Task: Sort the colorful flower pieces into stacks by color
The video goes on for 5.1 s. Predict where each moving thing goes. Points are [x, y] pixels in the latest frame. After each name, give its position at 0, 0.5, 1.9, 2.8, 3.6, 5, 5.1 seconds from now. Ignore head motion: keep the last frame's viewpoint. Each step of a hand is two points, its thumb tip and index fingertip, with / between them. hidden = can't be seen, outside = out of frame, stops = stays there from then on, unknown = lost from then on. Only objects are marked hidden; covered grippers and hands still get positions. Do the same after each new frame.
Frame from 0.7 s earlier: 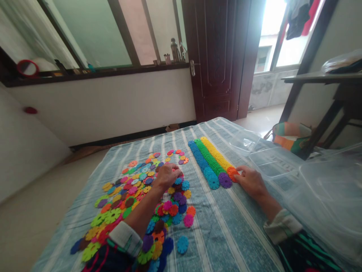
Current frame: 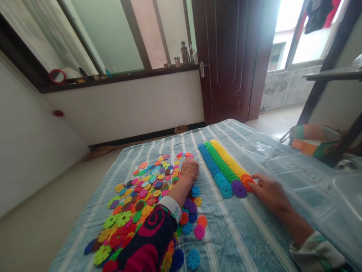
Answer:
orange flower piece: [248, 183] [248, 183] [252, 186] [252, 196] stops
pile of colorful flower pieces: [147, 204] [147, 204] [147, 204] [147, 204] [149, 224] [152, 217] [153, 216]
left hand: [196, 165]/[195, 167] [195, 170]/[197, 175] [199, 202]/[202, 206] [153, 224]/[153, 228] outside/[170, 248] [138, 224]/[142, 224] [137, 224]/[142, 226]
right hand: [250, 183]/[249, 179] [247, 181]/[246, 179] [254, 183]/[254, 183] [205, 242]/[200, 242] [180, 249]/[176, 239] outside [138, 269]/[138, 257]

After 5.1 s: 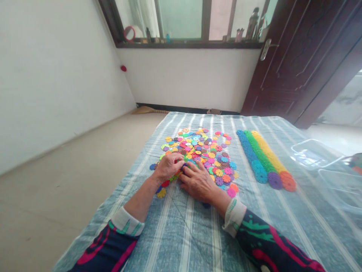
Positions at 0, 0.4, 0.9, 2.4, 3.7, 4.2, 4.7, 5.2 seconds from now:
orange flower piece: hidden hidden hidden [187, 167] [205, 173] [233, 189] [287, 180] [248, 185]
pile of colorful flower pieces: [197, 161] [196, 160] [203, 154] stops
left hand: [184, 161]/[185, 164] [185, 163]/[186, 166] [178, 171]/[177, 170] [186, 167]/[180, 169] [204, 173]/[201, 176] [231, 189]/[232, 196] [236, 187]/[236, 194] [247, 181]/[244, 191]
right hand: [181, 186]/[181, 181] [216, 157]/[216, 162] [230, 165]/[227, 169] [290, 173]/[285, 173] [277, 178]/[274, 174] [235, 193]/[232, 196] [291, 180]/[286, 181] [260, 187]/[255, 190]

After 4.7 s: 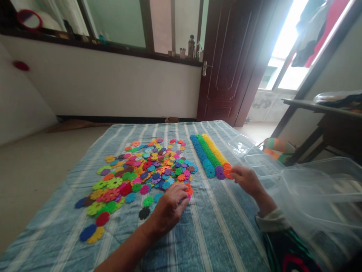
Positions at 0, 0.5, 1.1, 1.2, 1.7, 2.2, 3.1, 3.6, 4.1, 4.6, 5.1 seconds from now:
orange flower piece: [228, 174] [199, 190] [198, 187] [201, 188] [231, 174] [230, 174] [231, 173] [232, 175] stops
left hand: [188, 197]/[190, 203] [196, 187]/[197, 197] [200, 189]/[197, 192] [201, 190]/[197, 194] [204, 199]/[202, 203] [205, 202]/[203, 205] [206, 204]/[203, 206] [205, 211]/[205, 213] [175, 188]/[177, 190] [184, 203]/[185, 202] [167, 174]/[167, 175]
right hand: [231, 173]/[228, 175] [207, 189]/[205, 193] [201, 190]/[200, 188] [203, 188]/[203, 188] [237, 172]/[232, 172] [236, 172]/[232, 169] [231, 176]/[232, 172] [232, 179]/[233, 172] [233, 177]/[234, 172] [214, 183]/[213, 184] [205, 194]/[202, 197]

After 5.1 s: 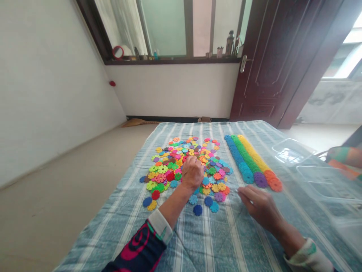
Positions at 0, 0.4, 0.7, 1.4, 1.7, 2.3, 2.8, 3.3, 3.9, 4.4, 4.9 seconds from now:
orange flower piece: hidden [202, 167] [202, 169] [237, 183] [250, 181] [276, 181] stops
left hand: [202, 166]/[202, 168] [202, 171]/[200, 168] [201, 176]/[202, 170] [235, 182]/[236, 185] [235, 185]/[236, 185] [234, 184]/[235, 189] [232, 183]/[233, 189] [218, 173]/[220, 177] [208, 165]/[206, 164] [216, 174]/[213, 163] [209, 170]/[210, 166]
right hand: [241, 194]/[238, 196] [240, 194]/[237, 196] [240, 194]/[238, 197] [240, 186]/[236, 183] [255, 182]/[253, 187] [283, 182]/[278, 184] [275, 185]/[276, 177] [273, 185]/[274, 178] [274, 185]/[275, 177] [277, 181]/[276, 176] [262, 182]/[259, 180]

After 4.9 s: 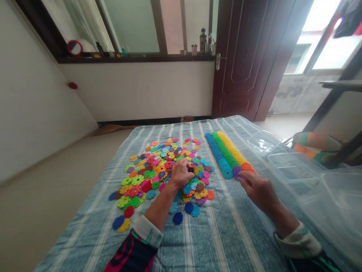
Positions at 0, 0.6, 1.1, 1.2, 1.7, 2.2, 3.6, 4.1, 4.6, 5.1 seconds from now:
orange flower piece: [189, 165] [191, 162] [199, 165] [204, 167] [227, 177] [253, 176] [253, 178] [251, 175] stops
orange flower piece: hidden hidden hidden hidden hidden hidden hidden hidden [180, 159] [219, 177]
left hand: [191, 174]/[190, 170] [190, 164]/[192, 165] [196, 167]/[198, 168] [199, 168]/[201, 169] [218, 177]/[220, 180] [213, 176]/[216, 178] [193, 168]/[193, 170] [185, 165]/[183, 160] [179, 161]/[178, 165] [215, 176]/[215, 181]
right hand: [240, 178]/[238, 177] [229, 183]/[225, 182] [222, 182]/[219, 180] [223, 182]/[220, 178] [233, 177]/[232, 181] [258, 176]/[256, 177] [252, 178]/[254, 173] [248, 175]/[248, 173] [247, 175]/[247, 174] [230, 181]/[228, 178]

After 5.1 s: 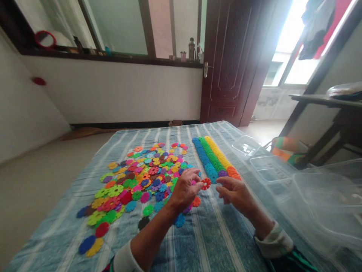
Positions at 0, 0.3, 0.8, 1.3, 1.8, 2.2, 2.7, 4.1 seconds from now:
orange flower piece: [206, 184] [220, 189] [239, 181] [239, 182] [241, 185] [239, 187] [237, 182] hidden
orange flower piece: hidden hidden hidden hidden hidden hidden [138, 177] [232, 182]
left hand: [202, 183]/[202, 188] [209, 190]/[209, 194] [206, 188]/[206, 193] [205, 189]/[205, 193] [200, 188]/[201, 192] [148, 174]/[151, 175] [140, 182]/[142, 178] [208, 192]/[210, 195]
right hand: [216, 188]/[215, 184] [223, 186]/[224, 190] [243, 180]/[242, 182] [241, 187]/[240, 179] [241, 188]/[241, 181] [237, 183]/[237, 181] [235, 184]/[235, 184] [237, 183]/[236, 187]

